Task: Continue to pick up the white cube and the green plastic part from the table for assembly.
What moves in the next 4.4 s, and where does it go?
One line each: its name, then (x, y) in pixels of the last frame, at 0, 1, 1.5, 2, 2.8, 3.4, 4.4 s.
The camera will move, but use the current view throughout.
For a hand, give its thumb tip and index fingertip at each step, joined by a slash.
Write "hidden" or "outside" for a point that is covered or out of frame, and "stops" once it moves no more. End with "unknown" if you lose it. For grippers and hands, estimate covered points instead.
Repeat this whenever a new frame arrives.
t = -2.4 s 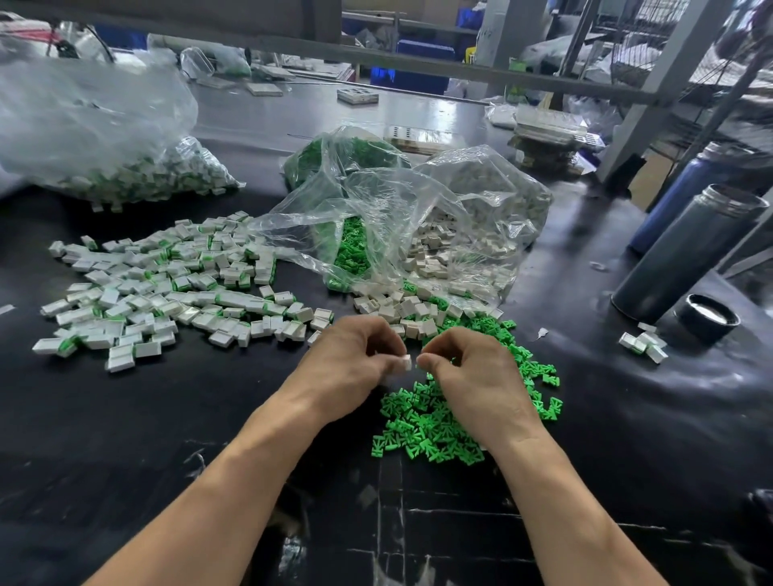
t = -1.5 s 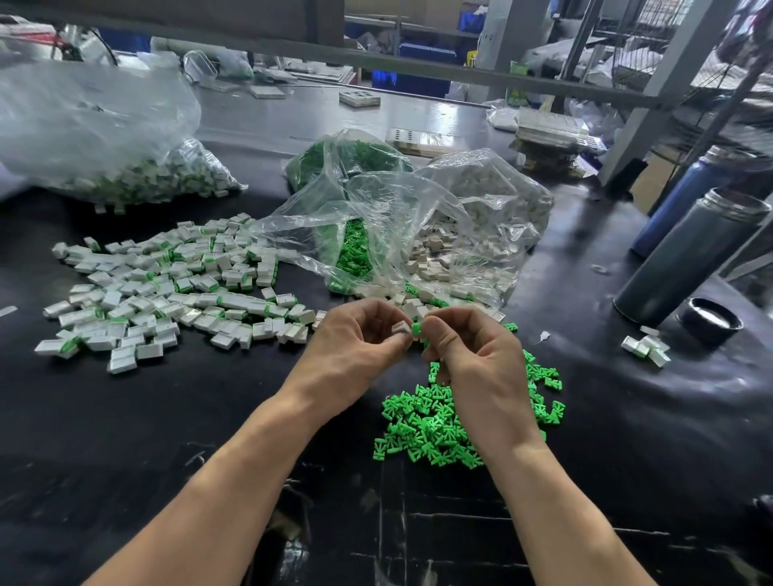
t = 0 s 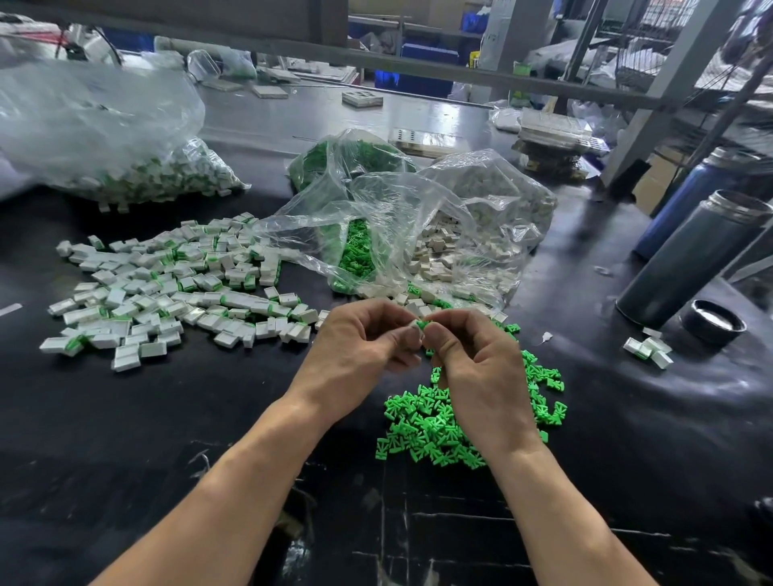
small white cube: (413, 326) (416, 344) (418, 346) (413, 342) (446, 340) (448, 339) (431, 330)
green plastic clip: (422, 325) (420, 343) (422, 345) (416, 342) (449, 336) (451, 335) (436, 329)
left hand: (415, 335)/(418, 332) (404, 351)/(422, 344) (424, 357)/(426, 345) (402, 351)/(417, 347) (450, 347)/(450, 344) (451, 346)/(450, 343) (435, 336)/(434, 332)
right hand: (427, 329)/(424, 326) (428, 343)/(426, 350) (430, 344)/(425, 353) (424, 345)/(415, 349) (466, 319)/(413, 347) (468, 320)/(428, 355) (474, 306)/(440, 350)

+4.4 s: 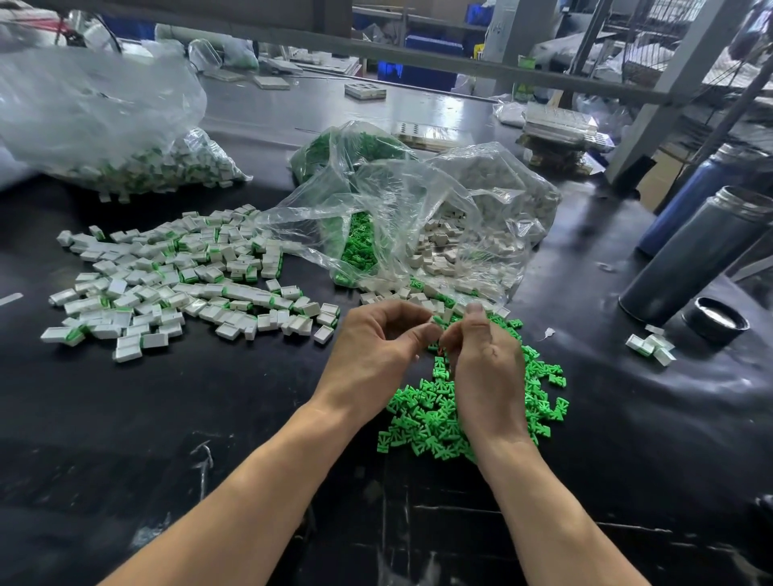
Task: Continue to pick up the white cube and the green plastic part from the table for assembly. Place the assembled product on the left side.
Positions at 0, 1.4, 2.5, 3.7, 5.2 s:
small white cube: (434, 324) (335, 309) hidden hidden hidden
small white cube: hidden hidden (386, 335) (402, 327) (424, 329)
left hand: (438, 330)/(437, 326) (346, 309)/(338, 285) (403, 348)/(391, 324) (410, 330)/(403, 328) (419, 335)/(435, 329)
right hand: (477, 300)/(442, 344) (445, 317)/(443, 338) (423, 343)/(424, 344) (412, 379)/(419, 373) (443, 321)/(438, 312)

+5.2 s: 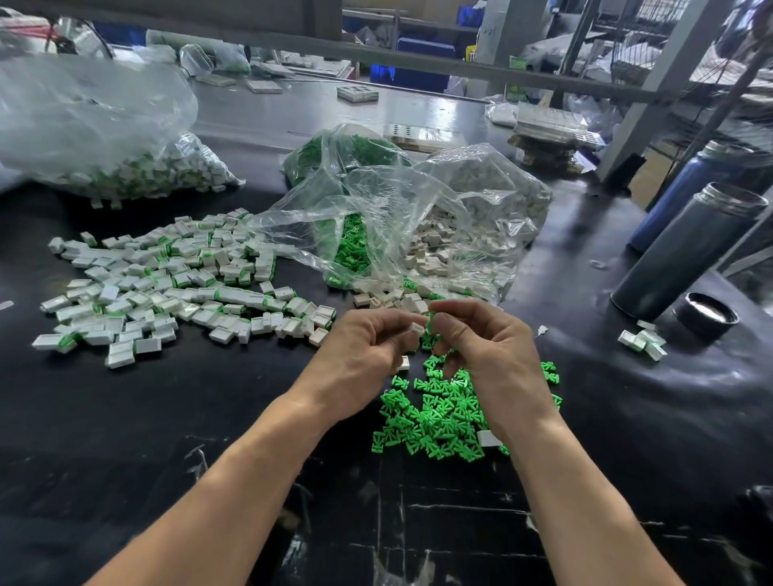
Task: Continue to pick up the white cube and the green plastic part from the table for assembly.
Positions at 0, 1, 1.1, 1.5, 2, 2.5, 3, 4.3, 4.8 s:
small white cube: (417, 329) (414, 334) (414, 334) (407, 328) (408, 328) (409, 329) (407, 339) (426, 334) (439, 332)
green plastic clip: (429, 321) (423, 331) (424, 330) (425, 321) (416, 324) (417, 327) (412, 338) (434, 329) (443, 329)
left hand: (411, 335)/(428, 329) (414, 341)/(424, 333) (415, 341)/(422, 333) (412, 338)/(413, 327) (409, 336)/(412, 330) (408, 336)/(412, 331) (404, 347)/(411, 347) (429, 339)/(425, 335) (442, 342)/(440, 339)
right hand: (435, 321)/(430, 312) (429, 324)/(425, 319) (431, 321)/(428, 321) (434, 320)/(433, 317) (420, 330)/(422, 321) (420, 331)/(418, 325) (419, 343)/(415, 343) (461, 292)/(416, 358) (455, 309)/(408, 344)

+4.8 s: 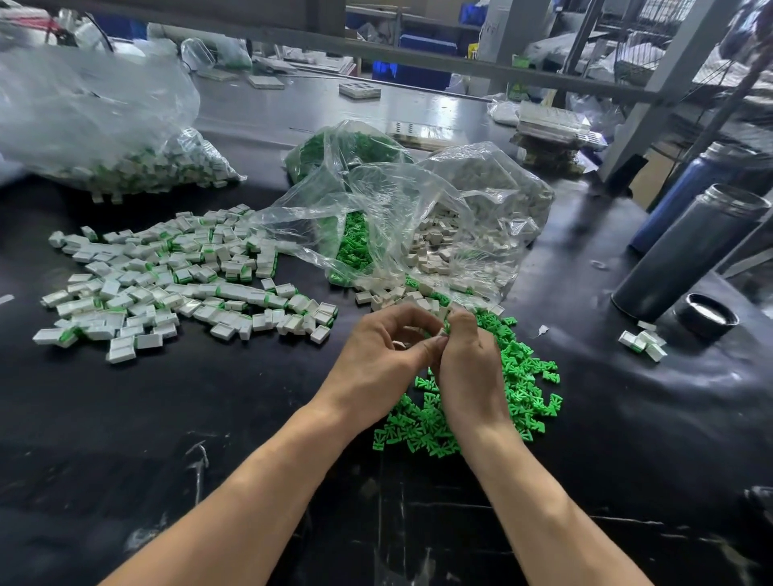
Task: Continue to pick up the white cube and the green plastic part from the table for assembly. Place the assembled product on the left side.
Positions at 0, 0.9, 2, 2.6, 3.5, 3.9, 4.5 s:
small white cube: (442, 331) (436, 327) (416, 324) (404, 330) hidden hidden hidden
green plastic clip: (446, 327) (439, 324) (419, 320) hidden hidden hidden hidden
left hand: (445, 340)/(442, 338) (440, 336)/(438, 337) (424, 328)/(420, 334) (416, 336)/(414, 324) (323, 299)/(321, 294) (372, 319)/(376, 315) (407, 360)/(419, 352)
right hand: (458, 307)/(410, 343) (452, 308)/(409, 350) (426, 314)/(421, 320) (429, 317)/(427, 328) (373, 360)/(378, 346) (401, 326)/(403, 328) (445, 313)/(438, 312)

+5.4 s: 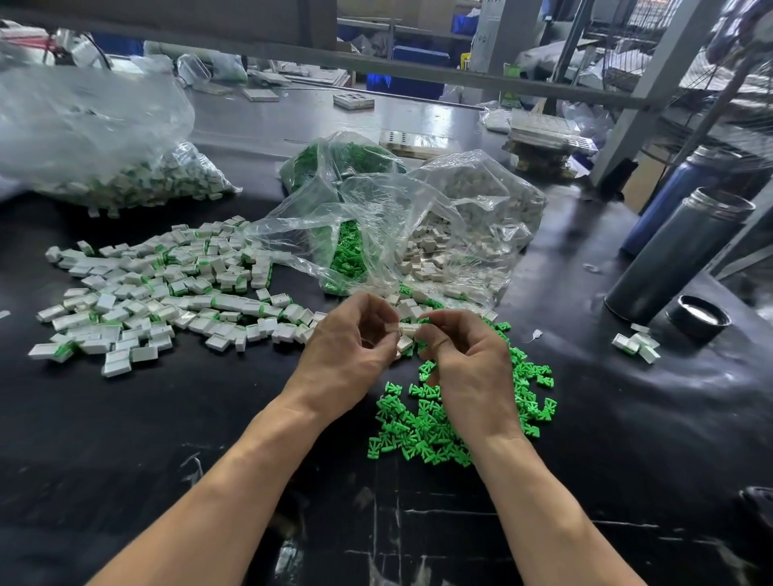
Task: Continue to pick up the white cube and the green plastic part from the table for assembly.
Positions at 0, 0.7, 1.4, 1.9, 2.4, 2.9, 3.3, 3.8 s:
small white cube: (394, 327) (404, 325) (402, 333) (402, 342) (400, 333) (432, 339) stops
green plastic clip: (423, 321) (413, 322) (409, 332) (406, 340) (404, 335) (440, 337) stops
left hand: (397, 336)/(396, 323) (405, 330)/(411, 321) (400, 340)/(403, 332) (394, 349)/(410, 337) (392, 340)/(404, 333) (434, 344)/(433, 343) (439, 346)/(435, 346) (440, 345)/(439, 344)
right hand: (421, 327)/(420, 320) (414, 329)/(415, 319) (411, 338)/(408, 336) (411, 346)/(409, 349) (410, 340)/(402, 339) (447, 305)/(404, 346) (447, 319)/(401, 334) (450, 321)/(405, 336)

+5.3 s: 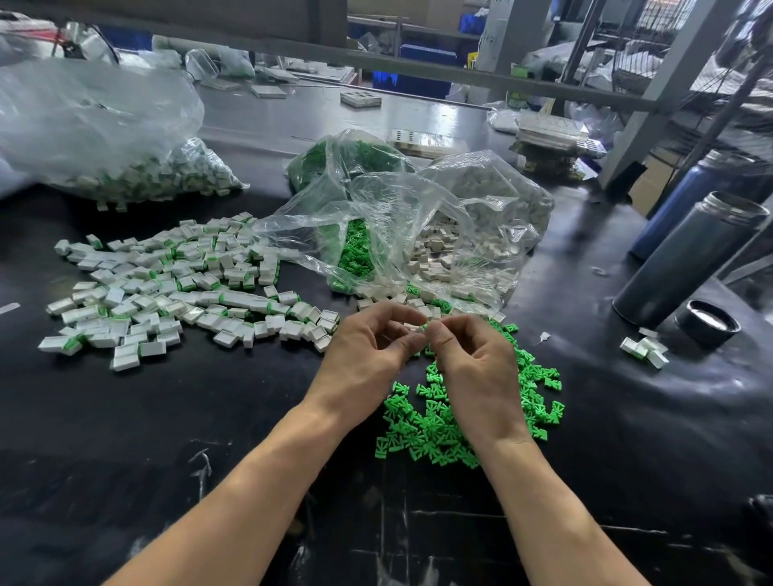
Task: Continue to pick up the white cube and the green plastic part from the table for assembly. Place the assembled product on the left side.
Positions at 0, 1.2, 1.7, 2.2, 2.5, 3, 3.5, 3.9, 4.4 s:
small white cube: (400, 353) (400, 353) (395, 349) (396, 333) (398, 323) (410, 323) (414, 326) (413, 327) (414, 335)
left hand: (424, 336)/(427, 323) (363, 321)/(356, 319) (407, 344)/(396, 337) (400, 342)/(403, 320) (409, 329)/(405, 315) (408, 308)/(416, 331) (419, 332)/(424, 333) (415, 335)/(416, 331) (416, 343)/(420, 336)
right hand: (431, 321)/(428, 333) (429, 350)/(440, 359) (418, 356)/(437, 362) (444, 324)/(441, 331) (435, 327)/(432, 321) (426, 323)/(426, 313) (428, 325)/(427, 316) (424, 329)/(423, 330) (425, 336)/(423, 338)

